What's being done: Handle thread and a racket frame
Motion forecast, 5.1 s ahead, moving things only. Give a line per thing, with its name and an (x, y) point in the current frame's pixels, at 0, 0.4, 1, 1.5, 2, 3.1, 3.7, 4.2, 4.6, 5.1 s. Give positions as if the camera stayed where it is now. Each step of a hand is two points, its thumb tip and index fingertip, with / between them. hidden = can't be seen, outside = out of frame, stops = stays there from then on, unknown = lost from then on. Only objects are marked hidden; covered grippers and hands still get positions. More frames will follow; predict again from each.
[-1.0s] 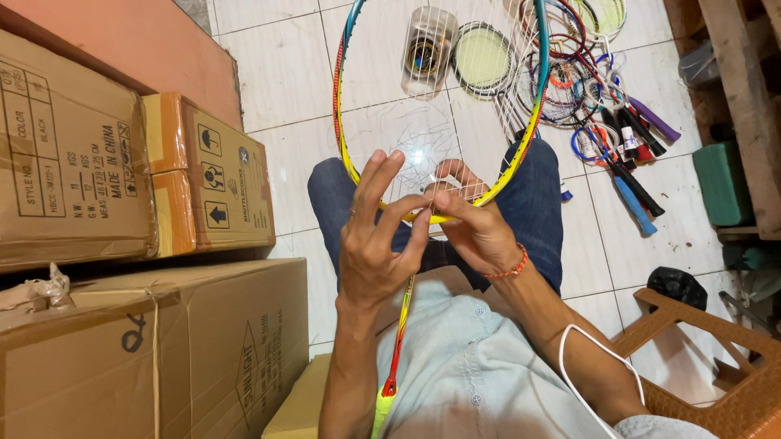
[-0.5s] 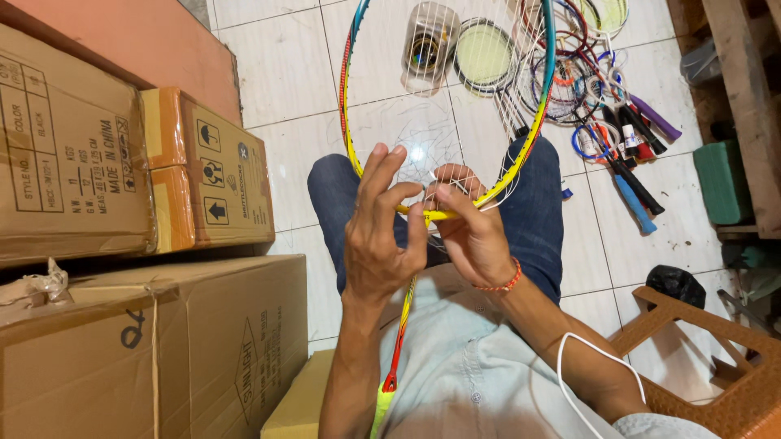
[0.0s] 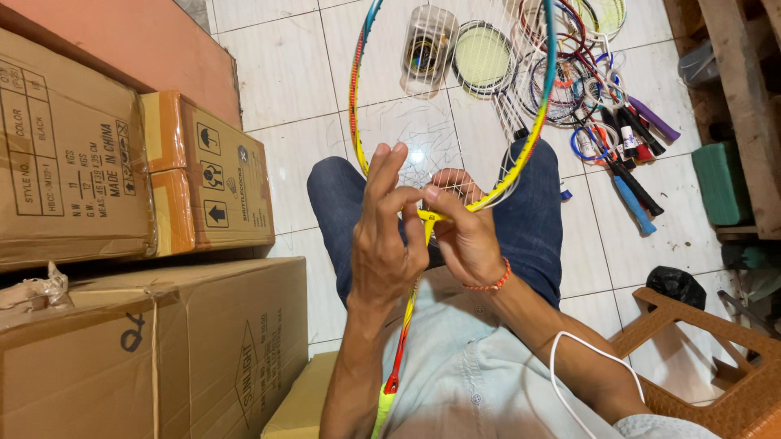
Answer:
yellow and teal badminton racket: (441, 180) (443, 184) (455, 179) (433, 177) (448, 182) (451, 187) (445, 193) stops
white racket string: (454, 187) (454, 187) (449, 185) (439, 188) (435, 193) (429, 210) (435, 209) (424, 209) (421, 210) (434, 205)
left hand: (409, 199)/(422, 196) (423, 202)/(425, 199) (413, 200)/(424, 212) (400, 194)/(407, 187) (421, 203)/(419, 193) (420, 216)/(395, 183) (410, 221)/(394, 190) (403, 218)/(402, 206) (409, 218)/(410, 203) (414, 221)/(414, 200)
right hand: (432, 197)/(435, 175) (437, 203)/(434, 181) (439, 187)/(433, 175) (496, 172)/(479, 149) (422, 199)/(421, 191) (426, 200)/(413, 194) (448, 225)/(444, 225) (424, 214)/(419, 212) (419, 211)/(413, 206) (439, 200)/(434, 196)

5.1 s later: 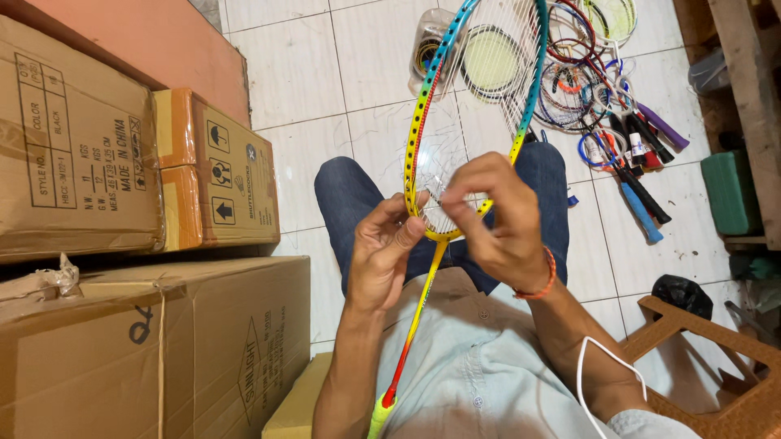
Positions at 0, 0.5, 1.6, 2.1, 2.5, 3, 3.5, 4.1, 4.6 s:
yellow and teal badminton racket: (454, 195) (458, 198) (466, 200) (459, 196) (452, 193) (440, 201) (303, 175) (266, 185) (303, 187)
white racket string: (442, 202) (445, 191) (438, 201) (432, 203) (425, 209) (428, 217) (328, 159) (305, 171) (349, 144)
left hand: (421, 218)/(421, 198) (420, 219)/(422, 201) (409, 206)/(415, 195) (409, 206)/(417, 195) (411, 204)/(400, 180) (401, 206)/(447, 245) (328, 187)/(350, 201) (296, 190)/(322, 197) (333, 195)/(357, 203)
right hand: (447, 197)/(443, 194) (436, 197)/(449, 172) (442, 184)/(435, 188) (435, 186)/(433, 192) (422, 190)/(418, 191) (495, 216)/(491, 231) (472, 166)/(463, 172) (516, 141)/(516, 157) (469, 164)/(472, 165)

